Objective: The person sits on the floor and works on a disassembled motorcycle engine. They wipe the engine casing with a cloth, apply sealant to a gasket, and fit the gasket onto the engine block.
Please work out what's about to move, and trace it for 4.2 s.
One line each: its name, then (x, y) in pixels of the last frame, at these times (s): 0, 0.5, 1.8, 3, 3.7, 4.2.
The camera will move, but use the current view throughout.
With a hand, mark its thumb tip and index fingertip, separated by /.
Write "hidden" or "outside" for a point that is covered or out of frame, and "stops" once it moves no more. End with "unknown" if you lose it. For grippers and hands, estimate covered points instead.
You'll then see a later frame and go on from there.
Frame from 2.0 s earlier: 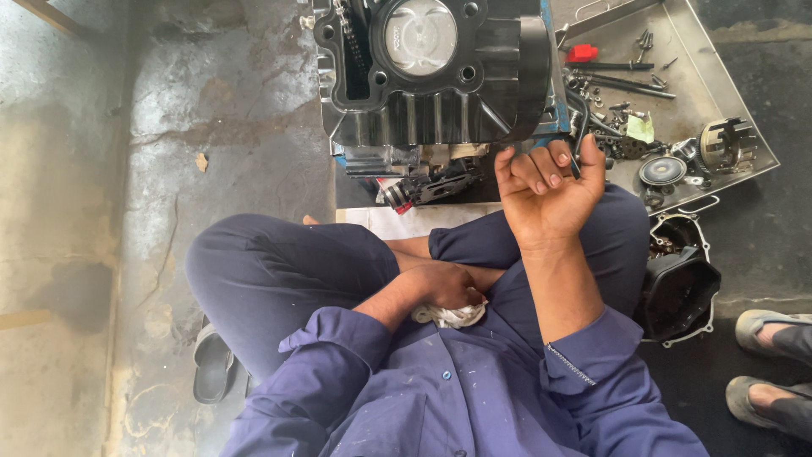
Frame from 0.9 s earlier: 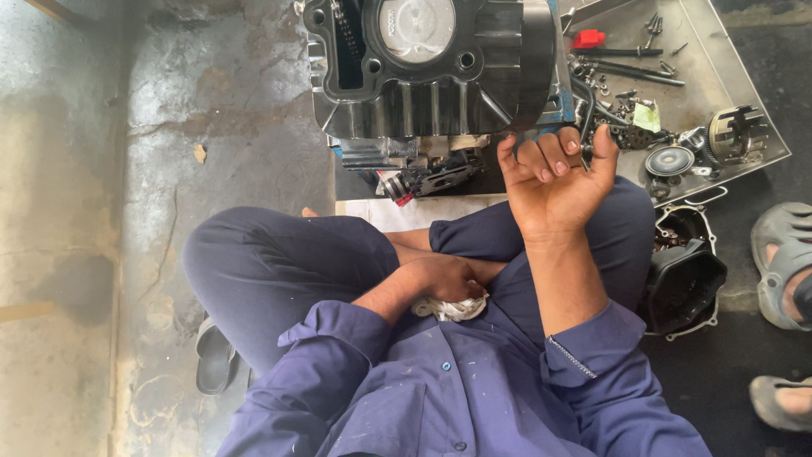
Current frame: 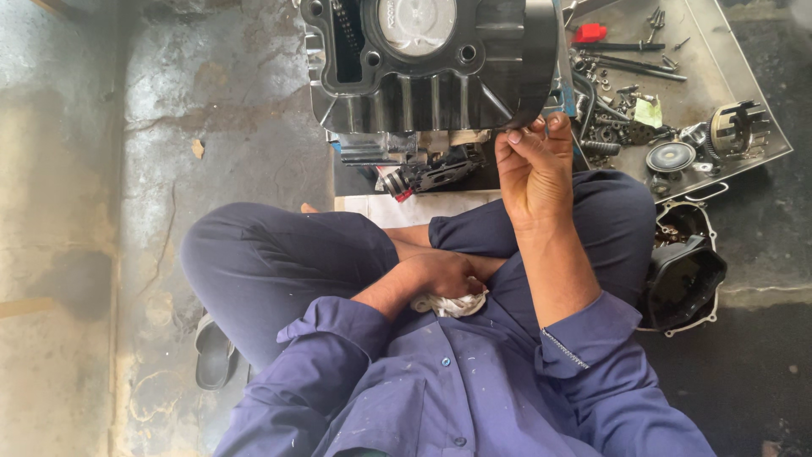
white rag: (449, 303) (449, 304) (450, 304) (447, 286) stops
yellow stained cloth: hidden hidden hidden hidden outside (795, 286)
left hand: (481, 292)/(479, 290) (482, 291)/(474, 290) (481, 293)/(479, 291) (478, 226)/(482, 208) (427, 176)/(451, 180) (428, 173)/(449, 181)
right hand: (516, 135)/(551, 126) (516, 134)/(551, 130) (515, 136)/(550, 134) (574, 139)/(587, 128) outside outside

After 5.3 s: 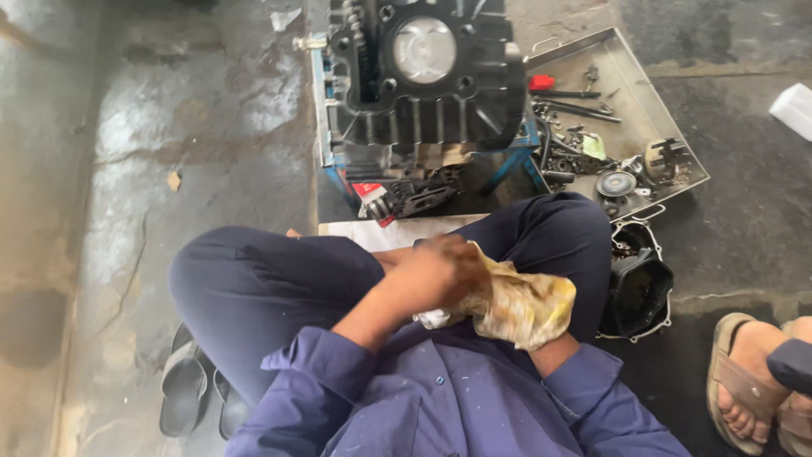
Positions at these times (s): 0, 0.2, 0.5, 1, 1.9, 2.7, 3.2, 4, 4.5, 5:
white rag: (434, 317) (434, 317) (434, 317) (426, 298) (418, 295) (443, 264) (375, 260) (330, 175) (315, 153) (466, 223)
yellow stained cloth: (518, 305) (481, 271) (469, 262) (146, 271) hidden hidden hidden hidden hidden hidden
left hand: (475, 291)/(492, 278) (413, 225)/(409, 219) (442, 214)/(432, 210) (107, 289)/(114, 285) (309, 274)/(315, 282) (462, 292)/(447, 242) (372, 241)/(374, 229) (341, 154)/(330, 155) (290, 131)/(289, 134) (473, 219)/(475, 194)
right hand: (482, 266)/(456, 273) (481, 238)/(454, 245) (510, 237)/(464, 209) (435, 331)/(415, 310) (420, 317)/(411, 298) (458, 255)/(438, 239) (484, 221)/(487, 206) (534, 149)/(528, 141) (547, 150)/(534, 164) (567, 152)/(540, 162)

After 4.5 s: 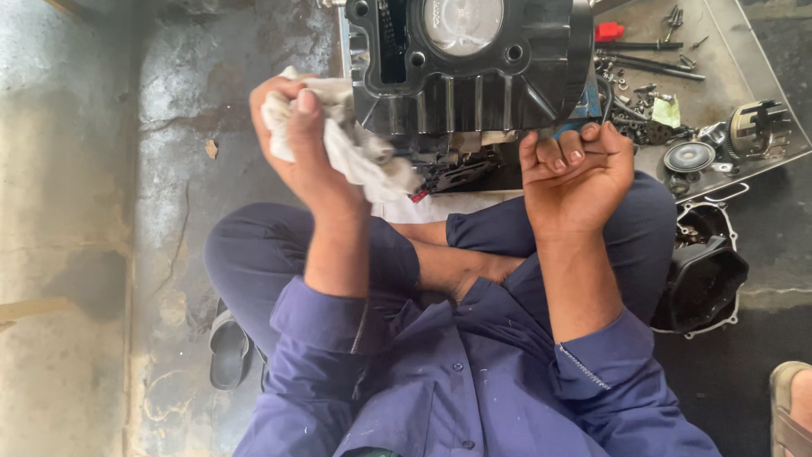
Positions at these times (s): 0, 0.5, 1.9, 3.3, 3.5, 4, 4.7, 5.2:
white rag: (336, 137) (505, 214) (487, 216) (471, 201) (471, 201) (472, 200) (472, 197) (464, 200)
left hand: (311, 108)/(311, 112) (514, 204)/(518, 177) (496, 198)/(497, 183) (481, 199)/(487, 138) (481, 199)/(487, 138) (481, 201)/(486, 141) (482, 201)/(486, 141) (472, 197)/(471, 145)
right hand: (609, 124)/(592, 142) (635, 128)/(600, 141) (543, 133)/(532, 137) (542, 139)/(535, 136) (543, 139)/(534, 137) (543, 137)/(530, 138) (542, 136)/(531, 136) (522, 140)/(514, 143)

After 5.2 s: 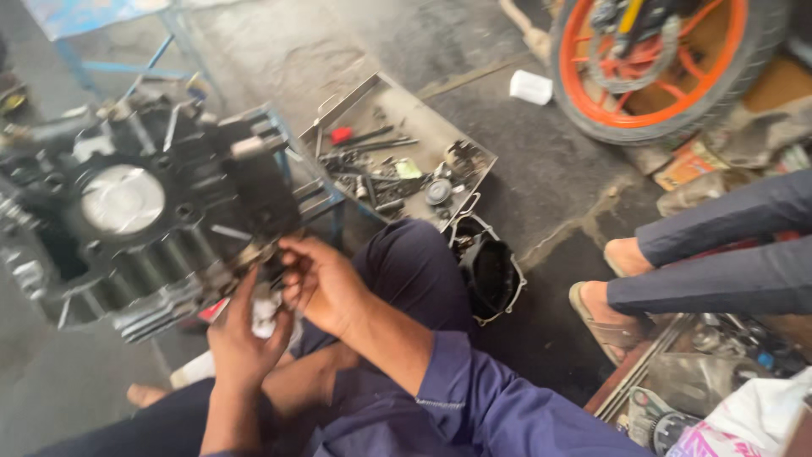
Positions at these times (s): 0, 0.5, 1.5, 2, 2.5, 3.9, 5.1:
white rag: (265, 316) (260, 313) (274, 310) (275, 312) (274, 312) (284, 318) (319, 392)
red and white sealant box: hidden hidden hidden hidden hidden (663, 123) (288, 330)
left hand: (283, 306)/(254, 265) (279, 303)/(248, 267) (291, 303)/(266, 262) (292, 305)/(267, 262) (292, 305)/(267, 262) (301, 306)/(291, 283) (289, 317)/(283, 299)
right hand: (296, 242)/(291, 247) (284, 240)/(286, 250) (347, 222)/(350, 230) (351, 200)/(349, 229) (353, 199)/(350, 228) (505, 184)/(463, 191) (336, 319)/(321, 316)

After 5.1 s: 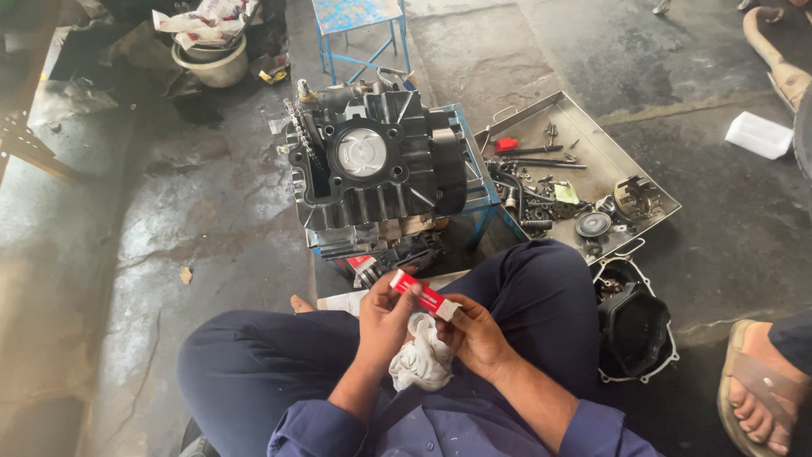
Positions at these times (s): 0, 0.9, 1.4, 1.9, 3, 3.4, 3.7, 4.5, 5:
red and white sealant box: (424, 296) (437, 349) (151, 200) hidden hidden hidden (202, 122) stops
small sealant tube: hidden (453, 308) (452, 310) (429, 322) (416, 328) (409, 327) (423, 333) (420, 341) (425, 329)
left hand: (422, 288)/(420, 272) (446, 346)/(455, 327) (149, 236)/(185, 222) (419, 325)/(413, 308) (404, 344)/(399, 334) (412, 323)/(413, 321) (420, 343)/(425, 346) (422, 345)/(435, 338) (428, 335)/(432, 340)
right hand: (455, 309)/(442, 300) (463, 302)/(462, 294) (460, 301)/(460, 293) (449, 308)/(454, 292) (438, 312)/(435, 313) (425, 313)/(422, 313) (436, 318)/(426, 317) (433, 324)/(431, 320) (434, 321)/(427, 314)

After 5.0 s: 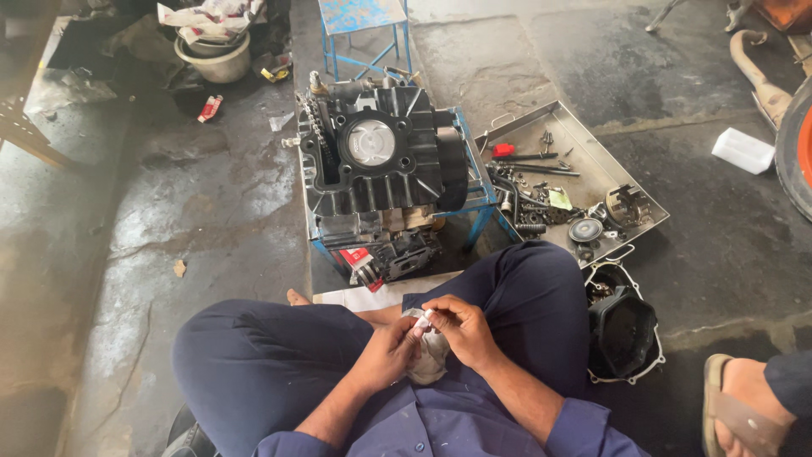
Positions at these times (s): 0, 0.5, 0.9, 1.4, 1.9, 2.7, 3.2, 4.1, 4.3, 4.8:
small sealant tube: (420, 325) (418, 327) (421, 324) (429, 328) (418, 321) (415, 323) (418, 323) (416, 320) (417, 319) (392, 304)
left hand: (423, 330)/(427, 336) (422, 333)/(417, 336) (423, 334)/(426, 326) (424, 346)/(430, 333) (423, 329)/(422, 327) (421, 332)/(417, 324) (420, 331)/(420, 315) (405, 331)/(419, 308) (405, 329)/(417, 306) (401, 308)/(400, 301)
right hand: (430, 317)/(423, 310) (427, 321)/(422, 308) (430, 316)/(424, 310) (437, 321)/(429, 315) (439, 313)/(436, 308) (429, 322)/(427, 314) (437, 324)/(437, 318) (446, 321)/(437, 324) (445, 320)/(438, 321) (428, 324)/(413, 329)

